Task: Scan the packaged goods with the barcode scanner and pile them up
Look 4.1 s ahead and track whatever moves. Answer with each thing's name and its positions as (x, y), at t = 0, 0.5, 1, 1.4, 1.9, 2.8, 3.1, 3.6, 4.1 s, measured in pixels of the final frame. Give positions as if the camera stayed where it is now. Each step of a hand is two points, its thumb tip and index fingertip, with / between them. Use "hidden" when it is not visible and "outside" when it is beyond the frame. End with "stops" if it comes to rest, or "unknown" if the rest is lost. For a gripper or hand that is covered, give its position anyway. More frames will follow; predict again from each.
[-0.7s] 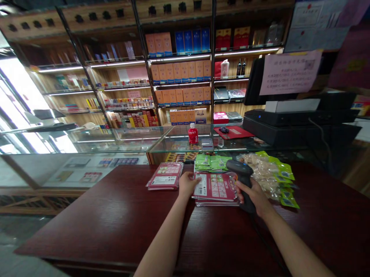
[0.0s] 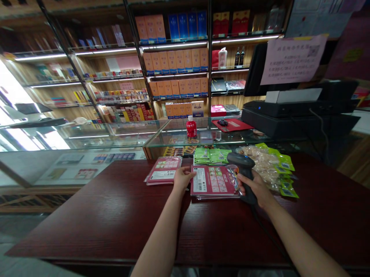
red-backed sticker packet: (214, 180) (211, 168) (183, 143) (191, 145) (188, 144) (169, 160) (164, 169) stops
left hand: (198, 172)/(194, 169) (194, 165)/(189, 166) (192, 164)/(188, 160) (193, 165)/(188, 160) (192, 165)/(187, 160) (161, 169)/(153, 171) (156, 175)/(151, 175) (170, 178)/(170, 173) (176, 179)/(176, 173)
right hand: (237, 174)/(237, 171) (241, 172)/(239, 170) (237, 177)/(237, 174) (231, 181)/(232, 177) (232, 180)/(232, 177) (236, 177)/(236, 175) stops

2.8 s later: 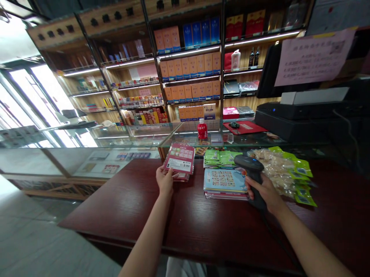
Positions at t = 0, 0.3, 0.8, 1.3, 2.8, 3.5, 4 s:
black barcode scanner: (253, 176) (252, 177) (251, 178) (253, 177) (255, 174) (256, 173) (245, 176)
red-backed sticker packet: (180, 158) (176, 166) stops
light blue sticker packet: (225, 179) (225, 179) (225, 179) (225, 179) (225, 180) (213, 153) (202, 145)
left hand: (174, 166)/(167, 167) (169, 171)/(165, 171) (181, 175)/(182, 171) (187, 177)/(187, 171) (209, 177)/(205, 173) (203, 165)/(198, 166) (202, 162)/(197, 165)

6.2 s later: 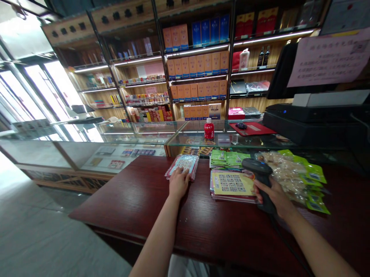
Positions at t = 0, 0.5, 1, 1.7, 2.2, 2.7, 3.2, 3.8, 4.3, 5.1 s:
black barcode scanner: (261, 181) (264, 177) (265, 177) (263, 177) (266, 175) (252, 179) (254, 180) (259, 179) stops
yellow sticker packet: (233, 184) (233, 184) (233, 182) (227, 182) (223, 158) (207, 146) (206, 146) (206, 146) (192, 147) (184, 164)
left hand: (189, 174)/(190, 170) (213, 172)/(215, 170) (220, 179)/(214, 171) (216, 178)/(212, 180) (210, 166)/(206, 168) (205, 163)/(201, 166) (203, 163)/(200, 166) (203, 162)/(199, 165) (185, 158)/(182, 161) (190, 173)/(188, 168)
right hand: (252, 180)/(255, 181) (256, 176)/(255, 175) (257, 175)/(256, 174) (255, 176)/(255, 175) (259, 175)/(257, 174) (247, 184)/(245, 179) (247, 183)/(247, 183) (252, 180)/(248, 177) (255, 178)/(253, 176) (253, 180)/(254, 180)

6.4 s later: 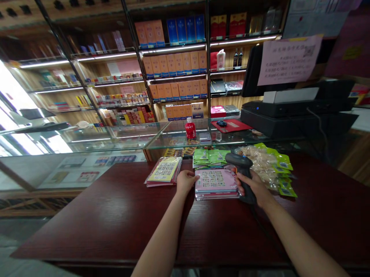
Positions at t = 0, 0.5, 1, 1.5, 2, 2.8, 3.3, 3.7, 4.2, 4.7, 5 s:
black barcode scanner: (243, 174) (241, 175) (242, 175) (246, 171) (241, 174) (236, 179) (235, 181) (236, 180) (242, 176) stops
pink sticker packet: (215, 180) (215, 182) (213, 182) (209, 172) (193, 147) (192, 147) (191, 147) (191, 147) (190, 148) (166, 163) (164, 171)
left hand: (198, 177)/(194, 176) (196, 175)/(196, 175) (197, 177)/(194, 176) (193, 172)/(189, 172) (191, 165)/(187, 168) (190, 166)/(187, 168) (190, 165)/(187, 168) (190, 166)/(187, 168) (187, 166)/(184, 169) (155, 168)/(154, 168) (150, 178)/(151, 179)
right hand: (236, 174)/(235, 172) (235, 174)/(234, 172) (236, 173)/(234, 173) (245, 168)/(237, 170) (236, 177)/(233, 173) (228, 182)/(227, 181) (227, 185)/(228, 184) (229, 183)/(227, 180) (234, 176)/(233, 174) stops

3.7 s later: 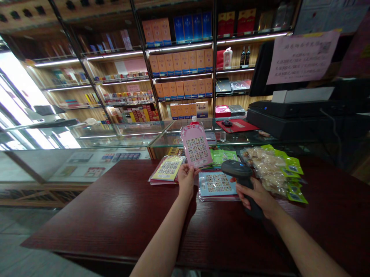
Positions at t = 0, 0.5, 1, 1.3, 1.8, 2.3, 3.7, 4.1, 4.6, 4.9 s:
black barcode scanner: (242, 182) (249, 178) (251, 178) (250, 180) (250, 179) (251, 178) (251, 176) (254, 175) (240, 183) (240, 183)
pink sticker packet: (196, 146) (195, 148) (168, 164) (165, 173) (162, 174) (164, 172) stops
light blue sticker packet: (217, 184) (217, 184) (217, 184) (217, 184) (217, 184) (217, 184) (214, 189) (214, 170) (197, 150) (191, 149)
left hand: (195, 165)/(191, 168) (192, 165)/(188, 168) (159, 166)/(158, 166) (154, 175)/(155, 176) (173, 180)/(174, 175) (174, 177)/(173, 173) (200, 186)/(198, 183) (199, 176)/(196, 176) (194, 167)/(189, 170) (191, 167)/(187, 170)
right hand: (235, 185)/(232, 181) (240, 177)/(239, 175) (240, 177)/(241, 176) (240, 178)/(240, 177) (241, 179)/(241, 177) (241, 178)/(241, 176) (242, 174)/(242, 173) (247, 175)/(243, 172) (232, 187)/(233, 186) (232, 187)/(232, 186)

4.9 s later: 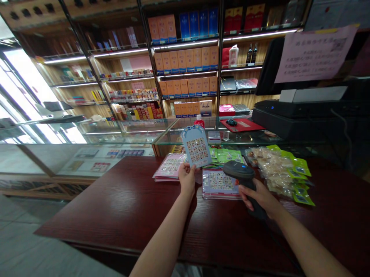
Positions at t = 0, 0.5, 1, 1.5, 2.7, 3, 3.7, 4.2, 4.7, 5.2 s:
black barcode scanner: (245, 182) (249, 180) (258, 178) (256, 178) (256, 179) (256, 178) (258, 176) (258, 176) (264, 173) (251, 179)
light blue sticker packet: (196, 146) (195, 146) (207, 151) (177, 149) (173, 166) stops
purple sticker packet: (221, 182) (221, 182) (221, 182) (221, 182) (221, 182) (221, 182) (225, 181) (217, 181) (217, 173) (194, 149)
left hand: (196, 165)/(191, 167) (195, 165)/(190, 167) (192, 166)/(191, 164) (170, 162)/(165, 163) (182, 175)/(180, 170) (180, 173)/(178, 168) (214, 180)/(202, 172) (200, 173)/(197, 176) (200, 171)/(199, 169) (200, 165)/(193, 162)
right hand: (237, 186)/(236, 185) (242, 181)/(239, 179) (249, 174)/(248, 175) (248, 175)/(248, 175) (246, 177)/(246, 176) (248, 176)/(247, 175) (250, 173)/(249, 174) (249, 173)/(249, 174) (259, 171)/(253, 171) (243, 182)/(243, 183)

